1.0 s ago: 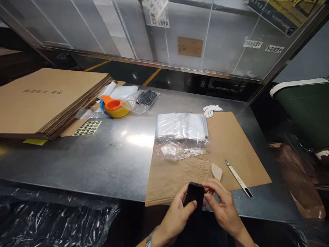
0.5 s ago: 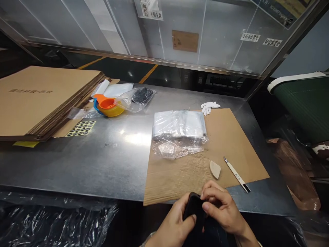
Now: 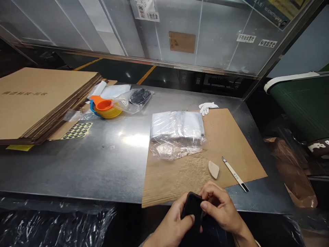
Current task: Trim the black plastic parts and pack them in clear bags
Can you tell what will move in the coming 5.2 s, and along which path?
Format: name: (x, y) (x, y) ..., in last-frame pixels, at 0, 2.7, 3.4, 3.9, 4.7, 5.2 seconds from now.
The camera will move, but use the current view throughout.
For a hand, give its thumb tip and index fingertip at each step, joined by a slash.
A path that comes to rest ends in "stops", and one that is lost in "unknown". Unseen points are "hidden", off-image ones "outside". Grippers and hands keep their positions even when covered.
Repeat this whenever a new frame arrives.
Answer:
black plastic part: (192, 211) (165, 189) (149, 196) (148, 200) (149, 201) (160, 190)
utility knife: (235, 174) (188, 232) (179, 227) (179, 228) (180, 228) (198, 206)
left hand: (201, 215)/(201, 207) (147, 181)/(154, 163) (122, 205)/(132, 176) (121, 208)/(127, 180) (123, 212)/(129, 182) (143, 180)/(154, 164)
right hand: (202, 205)/(202, 203) (186, 224)/(185, 245) (190, 222)/(182, 213) (189, 224)/(182, 215) (192, 225)/(184, 215) (203, 215)/(197, 196)

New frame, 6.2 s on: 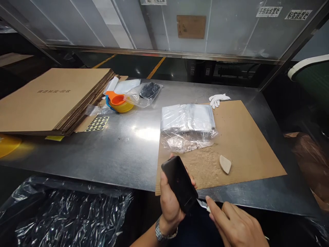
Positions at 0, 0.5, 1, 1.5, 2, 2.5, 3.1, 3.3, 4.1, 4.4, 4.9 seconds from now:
black plastic part: (180, 184) (184, 184) (186, 183) (183, 184) (198, 191) (204, 200) (208, 218) (210, 220) (202, 201) (205, 213) (202, 209)
utility knife: (208, 208) (211, 207) (209, 206) (209, 230) (213, 207) (209, 204) (224, 185) (223, 186) (218, 204) (224, 185) (231, 189)
left hand: (166, 169)/(173, 156) (174, 166)/(182, 157) (176, 165)/(182, 156) (169, 172)/(177, 156) (190, 170)/(206, 186) (200, 179)/(210, 197) (204, 187)/(220, 209) (205, 189)/(222, 215) (194, 179)/(206, 183) (201, 185)/(216, 205) (198, 182)/(213, 202)
right hand: (215, 215)/(208, 198) (220, 211)/(216, 217) (219, 212)/(213, 210) (204, 218)/(204, 240) (207, 210)/(211, 216) (199, 211)/(212, 215) (215, 184)/(228, 197) (214, 189)/(227, 199) (206, 213)/(209, 199) (212, 182)/(214, 184) (219, 180)/(221, 190)

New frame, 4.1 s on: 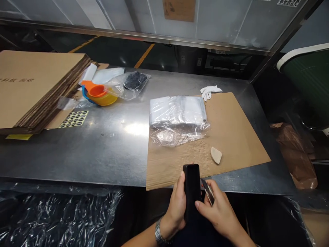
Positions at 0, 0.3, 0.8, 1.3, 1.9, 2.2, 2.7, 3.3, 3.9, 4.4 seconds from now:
black plastic part: (192, 192) (196, 203) (193, 199) (194, 203) (193, 187) (189, 191) (192, 200) stops
utility knife: (209, 193) (214, 175) (221, 178) (216, 182) (220, 221) (219, 195) (202, 194) (201, 193) (204, 190) (200, 191)
left hand: (185, 171)/(196, 175) (192, 177)/(206, 194) (189, 175)/(204, 192) (191, 177)/(207, 195) (175, 169)/(185, 164) (181, 178)/(183, 166) (184, 185)/(180, 181) (185, 185)/(180, 181) (185, 185)/(182, 182) (185, 187)/(182, 184)
right hand: (197, 202)/(199, 189) (203, 173)/(204, 175) (209, 170)/(211, 180) (204, 172)/(202, 181) (211, 214)/(209, 199) (220, 204)/(208, 184) (206, 198)/(199, 189) (203, 199)/(199, 185) (207, 194)/(201, 182) (203, 196)/(197, 183)

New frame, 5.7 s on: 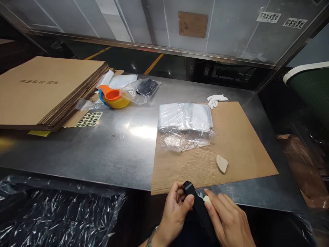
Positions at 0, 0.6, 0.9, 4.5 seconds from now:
black plastic part: (200, 210) (200, 210) (194, 207) (178, 180)
utility knife: (207, 200) (208, 189) (206, 174) (181, 177)
right hand: (210, 202)/(205, 190) (197, 196)/(199, 195) (199, 173)/(200, 181) (175, 144)/(178, 142)

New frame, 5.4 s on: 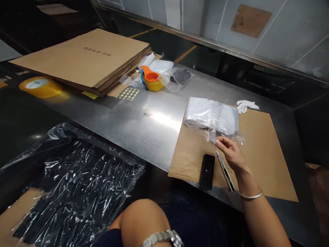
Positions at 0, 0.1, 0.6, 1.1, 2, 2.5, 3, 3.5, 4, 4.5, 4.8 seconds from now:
small clear plastic bag: (210, 137) (211, 134) (209, 139) (195, 150) (198, 138) (198, 137) (202, 135) (201, 136) (201, 136) (212, 164) (213, 176)
right hand: (217, 139)/(216, 142) (219, 142)/(218, 145) (216, 148)/(216, 153) (199, 171)/(196, 173) (206, 160)/(201, 156) (210, 145)/(204, 140) (209, 136)/(201, 124) (210, 136)/(204, 125) (211, 137)/(204, 126) (220, 147)/(214, 138) (234, 157)/(231, 148)

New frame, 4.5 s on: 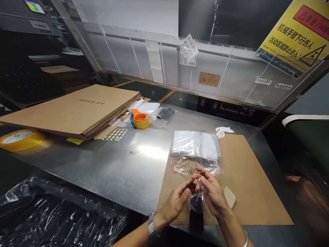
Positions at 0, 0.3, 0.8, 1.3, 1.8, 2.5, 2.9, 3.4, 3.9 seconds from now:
black plastic part: (196, 211) (196, 211) (196, 211) (196, 211) (196, 211) (201, 213) (193, 231) (195, 209) (181, 210)
small clear plastic bag: (197, 197) (199, 210) (193, 223) (196, 213) (198, 206) (184, 191) (191, 195) (195, 202) (181, 207)
left hand: (190, 189)/(196, 178) (194, 197)/(195, 201) (189, 211)/(192, 198) (182, 209)/(182, 197) (186, 202)/(185, 210) (173, 194)/(177, 190) (179, 200)/(184, 199) (189, 227)/(197, 221) (171, 203)/(180, 202)
right hand: (200, 176)/(195, 169) (214, 185)/(212, 175) (211, 199)/(205, 200) (202, 215)/(207, 219) (208, 203)/(212, 211) (209, 215)/(207, 221) (199, 225)/(200, 242) (203, 212)/(199, 202) (196, 196)/(190, 201)

